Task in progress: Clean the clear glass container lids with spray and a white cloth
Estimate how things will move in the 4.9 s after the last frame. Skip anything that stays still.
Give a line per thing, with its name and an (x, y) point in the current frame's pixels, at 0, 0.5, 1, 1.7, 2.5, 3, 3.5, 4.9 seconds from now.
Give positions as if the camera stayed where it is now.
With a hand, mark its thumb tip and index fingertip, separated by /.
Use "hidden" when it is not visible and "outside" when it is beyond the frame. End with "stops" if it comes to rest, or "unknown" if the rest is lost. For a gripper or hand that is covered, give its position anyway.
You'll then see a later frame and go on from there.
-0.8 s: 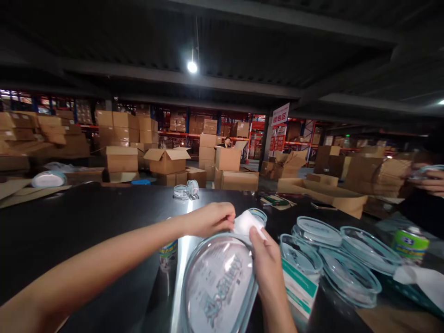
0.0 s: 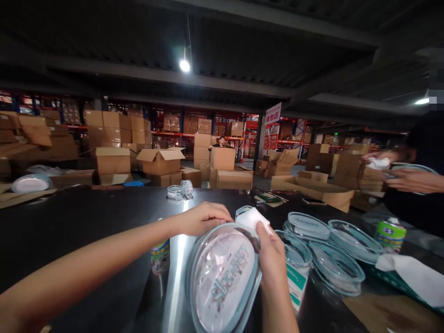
clear oval container lid with pale blue rim and printed label: (224, 277) (220, 277) (218, 266) (217, 265) (245, 238) (222, 238) (226, 243) (242, 242)
white wiping cloth: (254, 221) (252, 221) (250, 219) (242, 220) (288, 229) (272, 220) (260, 215) (285, 226)
left hand: (230, 221)/(235, 229) (236, 227)/(241, 234) (231, 220)/(224, 227) (217, 227)/(216, 231) (218, 217)/(218, 227) (207, 194)/(200, 205) (210, 210)/(201, 214) (208, 211)/(203, 222)
right hand: (256, 219)/(250, 219) (255, 220)/(247, 221) (259, 219)/(249, 220) (246, 224)/(237, 228) (288, 228)/(284, 233) (278, 219)/(275, 219) (265, 222)/(257, 219) (271, 226)/(280, 223)

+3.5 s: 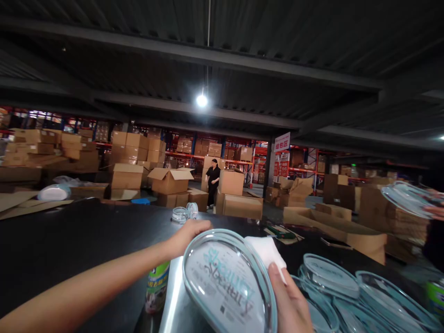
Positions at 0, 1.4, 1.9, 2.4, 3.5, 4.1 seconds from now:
clear oval container lid with pale blue rim and printed label: (229, 282) (247, 284) (218, 267) (197, 283) (184, 302) (186, 322)
white wiping cloth: (266, 253) (296, 271) (268, 272) (243, 274) (222, 285) (202, 305)
left hand: (215, 240)/(205, 243) (213, 241)/(206, 253) (196, 227)/(198, 216) (180, 237)/(190, 231) (188, 245)/(201, 244) (200, 265)/(212, 249)
right hand: (271, 262)/(264, 258) (279, 268)/(290, 266) unknown

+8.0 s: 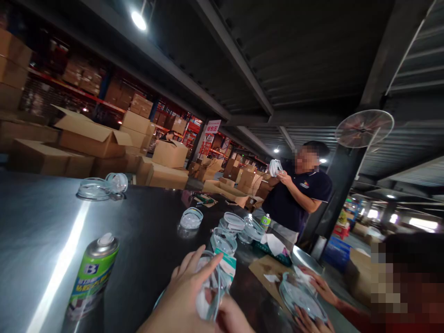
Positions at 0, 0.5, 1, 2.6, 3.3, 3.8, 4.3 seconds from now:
clear oval container lid with pale blue rim and printed label: (203, 291) (202, 288) (203, 286) (192, 320) outside (176, 243) (171, 245)
white wiping cloth: (207, 298) (209, 291) (210, 285) (210, 234) (186, 250) hidden hidden
left hand: (212, 323)/(219, 254) (210, 313)/(213, 248) (209, 312)/(208, 249) (182, 251)/(179, 267) (182, 278)/(177, 303) (139, 226)/(147, 238) (132, 229)/(153, 237)

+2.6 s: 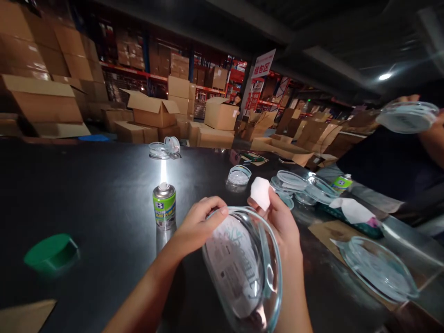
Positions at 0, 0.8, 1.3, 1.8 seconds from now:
clear oval container lid with pale blue rim and printed label: (241, 268) (234, 298) (219, 197) (214, 199)
white wiping cloth: (261, 193) (231, 206) hidden hidden
left hand: (226, 207)/(225, 220) (228, 232)/(225, 251) (182, 179)/(189, 190) (176, 181)/(194, 190)
right hand: (263, 187)/(256, 189) (235, 194)/(231, 203) unknown

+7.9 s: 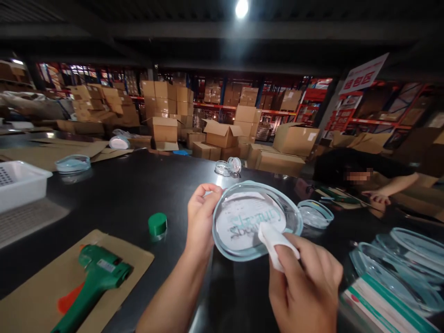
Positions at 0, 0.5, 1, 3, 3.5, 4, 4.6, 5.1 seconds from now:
clear oval container lid with pale blue rim and printed label: (256, 221) (251, 218) (267, 229) (254, 219) (255, 223) (260, 225) (259, 223) (270, 235)
white wiping cloth: (276, 243) (263, 254) (239, 247) hidden hidden (282, 273) (282, 263) (325, 295)
left hand: (224, 187)/(215, 192) (219, 189)/(205, 191) (230, 194)/(215, 195) (216, 191)/(205, 200) (214, 193)/(201, 198) (221, 198)/(205, 199) (227, 199)/(209, 201) (241, 200)/(226, 202)
right hand: (282, 257)/(269, 247) (260, 268)/(249, 261) (252, 261)/(240, 260) unknown

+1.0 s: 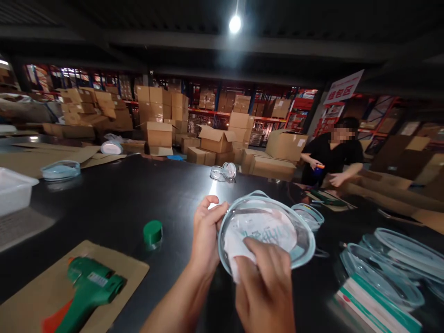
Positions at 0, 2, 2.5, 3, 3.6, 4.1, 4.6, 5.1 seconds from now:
clear oval container lid with pale blue rim and printed label: (265, 233) (252, 224) (254, 228) (259, 230) (257, 228) (268, 239) (294, 285) (297, 322)
white wiping cloth: (239, 252) hidden hidden (280, 276) (279, 267) (320, 296) (371, 332) outside
left hand: (229, 200)/(214, 201) (215, 197)/(205, 206) (213, 200)/(201, 204) (220, 204)/(205, 206) (227, 205)/(209, 207) (240, 206)/(224, 208) (273, 231)/(260, 232) (288, 260)/(274, 257)

